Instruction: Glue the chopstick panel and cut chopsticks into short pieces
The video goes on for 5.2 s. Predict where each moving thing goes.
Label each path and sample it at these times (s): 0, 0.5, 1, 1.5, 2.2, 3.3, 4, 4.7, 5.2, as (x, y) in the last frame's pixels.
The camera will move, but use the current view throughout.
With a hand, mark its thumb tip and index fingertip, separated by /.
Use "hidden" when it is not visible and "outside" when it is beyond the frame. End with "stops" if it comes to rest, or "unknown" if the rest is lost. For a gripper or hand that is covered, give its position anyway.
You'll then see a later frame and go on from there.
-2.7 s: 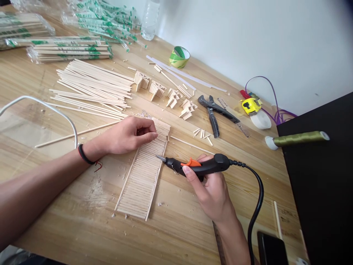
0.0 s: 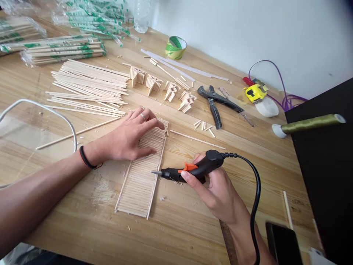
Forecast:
right hand: (184, 170)/(188, 173) (184, 170)/(188, 174) (183, 172)/(187, 176) (182, 171)/(186, 177) (182, 174)/(183, 176) (180, 173)/(181, 173) (181, 172)/(183, 175) (183, 169)/(188, 178) (183, 168)/(186, 170)

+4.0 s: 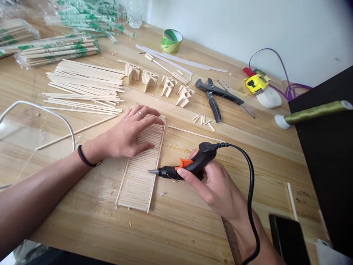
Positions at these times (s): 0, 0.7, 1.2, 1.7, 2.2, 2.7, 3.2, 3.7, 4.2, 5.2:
black glue gun with orange trigger: (186, 169) (188, 165) (189, 164) (187, 171) (185, 173) stops
right hand: (180, 167)/(183, 170) (182, 164)/(187, 172) (182, 163)/(185, 165) (182, 168)/(186, 173) (178, 172)/(184, 177) (178, 173)/(180, 175) (178, 173)/(181, 177) (178, 174)/(181, 177) (179, 173)/(183, 179) (180, 174)/(184, 179)

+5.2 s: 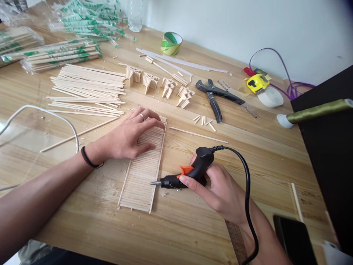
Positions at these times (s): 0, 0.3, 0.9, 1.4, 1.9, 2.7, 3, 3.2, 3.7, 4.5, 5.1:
black glue gun with orange trigger: (186, 177) (186, 178) (185, 178) (186, 176) (186, 183) (185, 180) (184, 188) (186, 182) (192, 168) (197, 158) (199, 154)
right hand: (181, 175)/(186, 180) (181, 176)/(185, 181) (180, 175)/(182, 177) (181, 175)/(186, 179) (180, 178)/(185, 182) (180, 179)/(184, 183) (178, 185)/(185, 188) (180, 180)/(186, 185) (185, 165)/(189, 169) (188, 156)/(190, 159) (189, 154)/(190, 155)

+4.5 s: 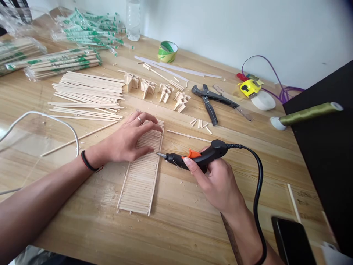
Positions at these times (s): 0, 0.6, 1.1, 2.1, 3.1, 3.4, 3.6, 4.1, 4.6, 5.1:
black glue gun with orange trigger: (194, 160) (200, 155) (207, 156) (258, 157) (254, 155) (256, 156) (253, 156) (259, 154) (265, 155) (269, 155)
glued chopstick panel: (141, 169) (141, 169) (141, 169) (141, 169) (141, 169) (141, 169) (141, 169) (141, 169) (141, 169) (149, 163)
left hand: (153, 149)/(162, 132) (151, 148)/(161, 130) (151, 144)/(160, 128) (151, 152)/(151, 129) (144, 127)/(139, 133) (137, 139)/(123, 151) (144, 146)/(125, 158) (153, 155)/(139, 161) (179, 168)/(166, 173) (171, 154)/(161, 123)
right hand: (185, 158)/(188, 161) (187, 156)/(188, 157) (187, 157)/(190, 157) (212, 143)/(208, 146) (210, 141)/(214, 148) (210, 141)/(213, 148) (208, 141)/(211, 147) (211, 141)/(214, 144) (215, 141)/(216, 145) (218, 141)/(219, 144)

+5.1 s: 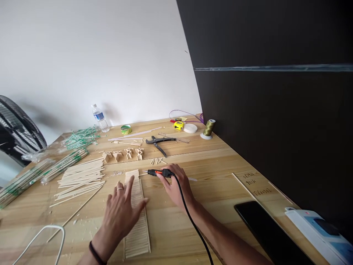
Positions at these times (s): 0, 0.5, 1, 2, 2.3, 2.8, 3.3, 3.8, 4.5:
black glue gun with orange trigger: (161, 173) (163, 169) (162, 172) (172, 149) (185, 154) (181, 163) stops
glued chopstick panel: (136, 212) (120, 216) (87, 240) (84, 246) (82, 252) (81, 258) (78, 257) (75, 254) (78, 250)
left hand: (142, 194)/(131, 176) (129, 208)/(128, 178) outside/(110, 215) (80, 262)/(85, 255) outside outside outside outside outside
right hand: (160, 173)/(161, 174) (164, 170)/(163, 168) (160, 177)/(159, 169) (172, 153)/(173, 148) (179, 155)/(185, 151) (177, 168)/(183, 164) outside/(105, 222) (114, 261)/(104, 220) outside

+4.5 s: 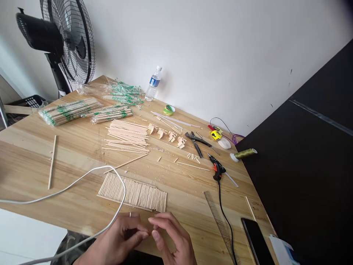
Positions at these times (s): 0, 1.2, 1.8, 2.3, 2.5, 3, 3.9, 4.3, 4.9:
glued chopstick panel: (133, 193) (133, 193) (133, 193) (136, 195) (144, 199) (159, 213) (177, 199) (170, 176) (169, 170)
left hand: (148, 230)/(147, 244) (148, 235)/(128, 251) (144, 227)/(144, 230) (128, 202)/(141, 184) (135, 207)/(143, 183) (142, 214)/(175, 209) (148, 180)/(159, 165) (145, 169)/(152, 160) (144, 164)/(149, 160)
right hand: (154, 231)/(147, 222) (139, 245)/(140, 246) (156, 231)/(152, 242) (187, 218)/(177, 223) (202, 220)/(191, 220) (195, 219)/(184, 219) (188, 221)/(196, 197) (182, 187)/(185, 170) (179, 182)/(184, 165)

